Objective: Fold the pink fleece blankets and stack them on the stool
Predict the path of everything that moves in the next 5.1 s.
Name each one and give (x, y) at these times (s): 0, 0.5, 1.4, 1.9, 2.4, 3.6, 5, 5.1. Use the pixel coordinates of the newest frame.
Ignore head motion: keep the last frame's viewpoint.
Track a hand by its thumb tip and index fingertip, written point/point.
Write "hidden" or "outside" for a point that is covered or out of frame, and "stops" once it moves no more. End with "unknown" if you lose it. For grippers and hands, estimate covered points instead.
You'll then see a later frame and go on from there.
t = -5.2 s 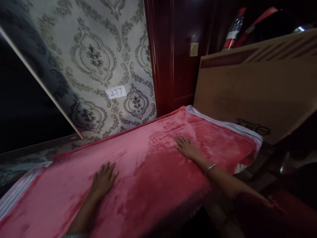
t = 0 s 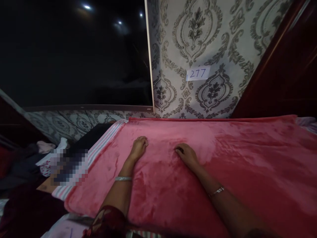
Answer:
left hand: (146, 144)/(147, 146) (145, 140)/(147, 142) (146, 141)/(148, 143) (118, 143)/(119, 142) (113, 140)/(112, 137) (108, 141)/(111, 139) (104, 138)/(104, 137) (108, 139)/(108, 140)
right hand: (177, 150)/(174, 150) (172, 152)/(169, 144) (161, 149)/(159, 147) (163, 150)/(162, 152) (163, 149)/(161, 151) (164, 146)/(162, 149) (159, 150)/(160, 154) (160, 150)/(161, 154)

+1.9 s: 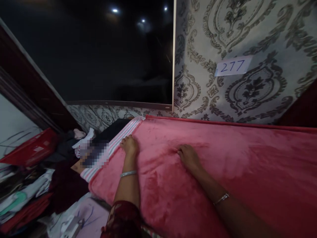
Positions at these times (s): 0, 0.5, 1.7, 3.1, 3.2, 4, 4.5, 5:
pink fleece blanket: (238, 178) (238, 179) (236, 178) (234, 179) (235, 180) (219, 177) (206, 171) (205, 166)
left hand: (135, 138)/(135, 136) (130, 135)/(130, 131) (126, 134)/(128, 133) (123, 131)/(123, 131) (126, 133)/(126, 134) (176, 153)/(177, 151) (174, 145)/(169, 146) (173, 142)/(169, 144)
right hand: (180, 151)/(178, 153) (180, 150)/(178, 152) (182, 148)/(178, 150) (175, 151)/(176, 155) (176, 151)/(177, 156) (176, 147)/(175, 151) (233, 150)/(227, 150) (237, 164)/(234, 157)

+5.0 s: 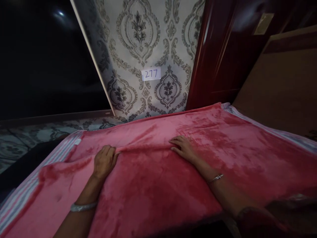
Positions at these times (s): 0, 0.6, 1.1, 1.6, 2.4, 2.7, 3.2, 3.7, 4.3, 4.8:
pink fleece blanket: (158, 159) (158, 156) (160, 159) (167, 154) (174, 153) (180, 151) (181, 149) (185, 152) (184, 150) (179, 147)
left hand: (119, 151)/(116, 154) (116, 151)/(113, 155) (119, 152)/(118, 153) (168, 151)/(168, 144) (171, 146)/(172, 145) (172, 145)/(171, 147) (169, 146)/(166, 150) (185, 145)/(181, 140) (208, 141)/(208, 142) (212, 141)/(211, 142)
right hand: (170, 148)/(168, 143) (175, 140)/(173, 143) (174, 141)/(172, 143) (172, 139)/(170, 140) (212, 136)/(210, 136) (222, 131)/(217, 132) (220, 132)/(216, 134) (220, 132)/(216, 134) (229, 130)/(223, 131) (260, 130)/(260, 123)

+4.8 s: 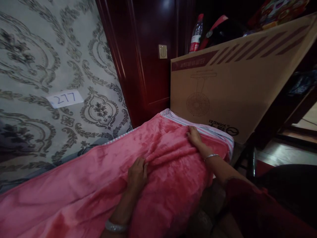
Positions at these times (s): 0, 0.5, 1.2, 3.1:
right hand: (187, 133)/(187, 126) (186, 133)/(183, 125) (191, 128)/(186, 126) (183, 140)/(179, 141)

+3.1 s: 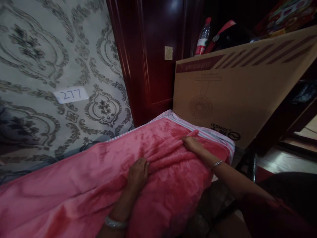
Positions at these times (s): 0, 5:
pink fleece blanket: (119, 182) (106, 185)
left hand: (147, 163)/(147, 167) (122, 164)/(122, 158)
right hand: (184, 142)/(180, 143) (179, 134)/(185, 136)

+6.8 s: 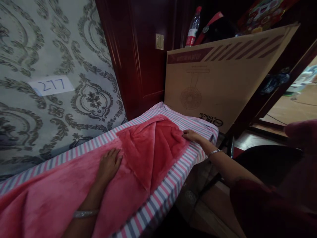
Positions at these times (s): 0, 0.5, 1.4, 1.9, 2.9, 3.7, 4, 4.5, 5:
pink fleece blanket: (100, 182) (97, 185) (89, 193) (86, 189) (88, 191) (87, 180) (88, 178) (88, 181) (84, 187)
left hand: (120, 156)/(120, 150) (120, 156)/(119, 150) (147, 142)/(148, 145) (161, 188)/(166, 175) unknown

